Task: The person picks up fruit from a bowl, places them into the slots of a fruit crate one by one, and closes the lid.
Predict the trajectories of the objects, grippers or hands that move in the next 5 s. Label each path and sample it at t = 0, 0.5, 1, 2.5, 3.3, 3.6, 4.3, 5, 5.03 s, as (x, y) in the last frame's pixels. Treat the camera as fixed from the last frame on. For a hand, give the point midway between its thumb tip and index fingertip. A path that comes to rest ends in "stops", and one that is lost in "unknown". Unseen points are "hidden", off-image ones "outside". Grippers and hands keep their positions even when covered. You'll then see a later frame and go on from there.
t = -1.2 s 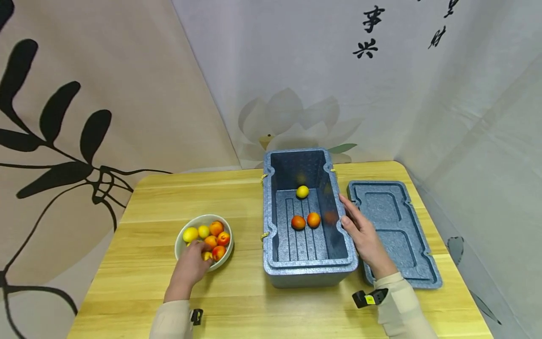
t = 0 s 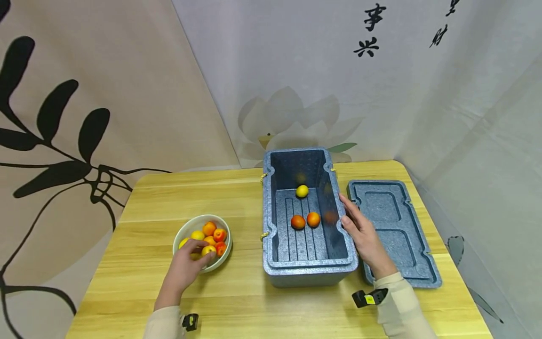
small yellow fruit: (208, 251) (208, 246) (211, 241) (235, 199) (245, 177) (254, 172) (270, 158) (281, 149) (282, 149)
left hand: (207, 250) (206, 247) (208, 239) (234, 199) (243, 177) (252, 173) (268, 158) (279, 150) (280, 150)

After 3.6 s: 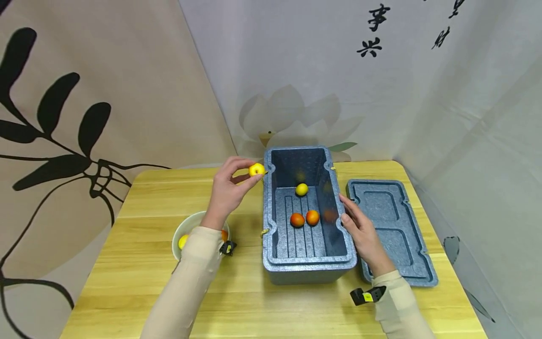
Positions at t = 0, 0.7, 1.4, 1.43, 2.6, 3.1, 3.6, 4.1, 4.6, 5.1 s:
small yellow fruit: (257, 170) (274, 157) (285, 148) (286, 148) (291, 148) (292, 191) stops
left hand: (253, 170) (269, 156) (281, 148) (281, 148) (287, 147) (282, 153) (273, 153) (259, 155) (233, 161) (210, 195)

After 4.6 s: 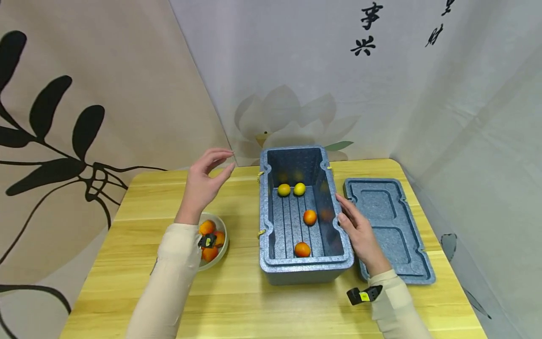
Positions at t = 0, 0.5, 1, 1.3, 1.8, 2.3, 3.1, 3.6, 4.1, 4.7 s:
red and yellow peach: hidden (206, 241) (206, 241) (206, 241) (206, 240) (207, 240) (208, 240) (206, 239) (203, 236) (207, 225)
left hand: (228, 162) (205, 197) (198, 220) (201, 229) (205, 236) (205, 239) (204, 237) (203, 235) (201, 232) (205, 223)

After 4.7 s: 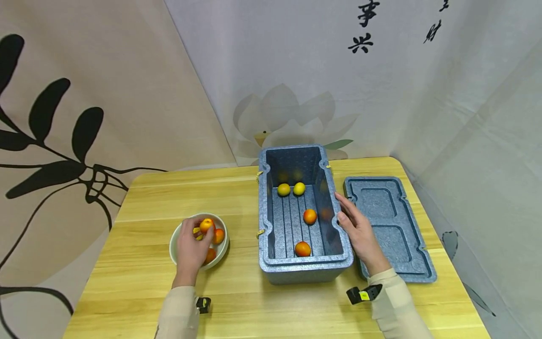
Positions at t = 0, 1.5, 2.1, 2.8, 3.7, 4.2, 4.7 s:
red and yellow peach: (207, 225) (234, 185) (257, 170) (273, 152) (295, 153) (295, 207) (295, 207)
left hand: (205, 224) (230, 184) (253, 168) (268, 152) (289, 153) (282, 158) (266, 164)

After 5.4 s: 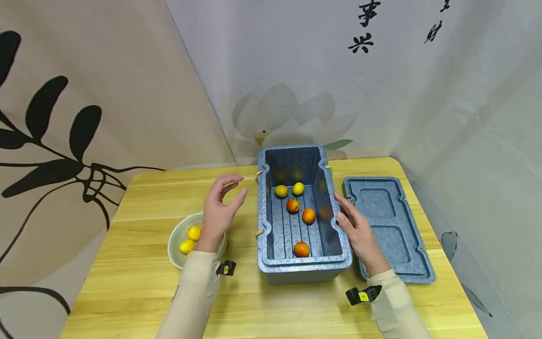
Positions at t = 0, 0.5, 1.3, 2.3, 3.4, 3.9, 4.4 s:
orange-red peach: hidden (207, 255) (207, 255) (207, 254) (208, 245) (207, 243) (205, 240)
left hand: (238, 185) (203, 221) (198, 241) (204, 250) (205, 244) (204, 242) (201, 238)

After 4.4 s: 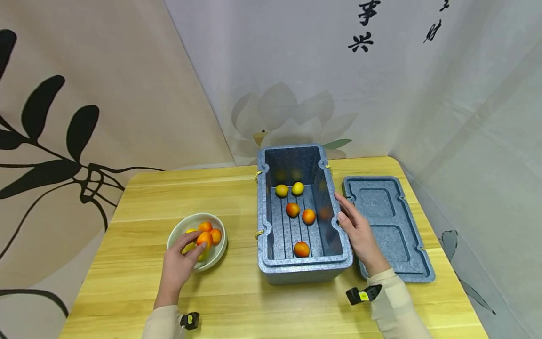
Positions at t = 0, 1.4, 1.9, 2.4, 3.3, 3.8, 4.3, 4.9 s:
orange-red peach: (204, 240) (212, 206) (223, 192) (235, 173) (252, 159) (263, 152) (276, 153) (282, 156)
left hand: (200, 238) (207, 205) (217, 191) (231, 172) (247, 158) (257, 152) (272, 151) (277, 154)

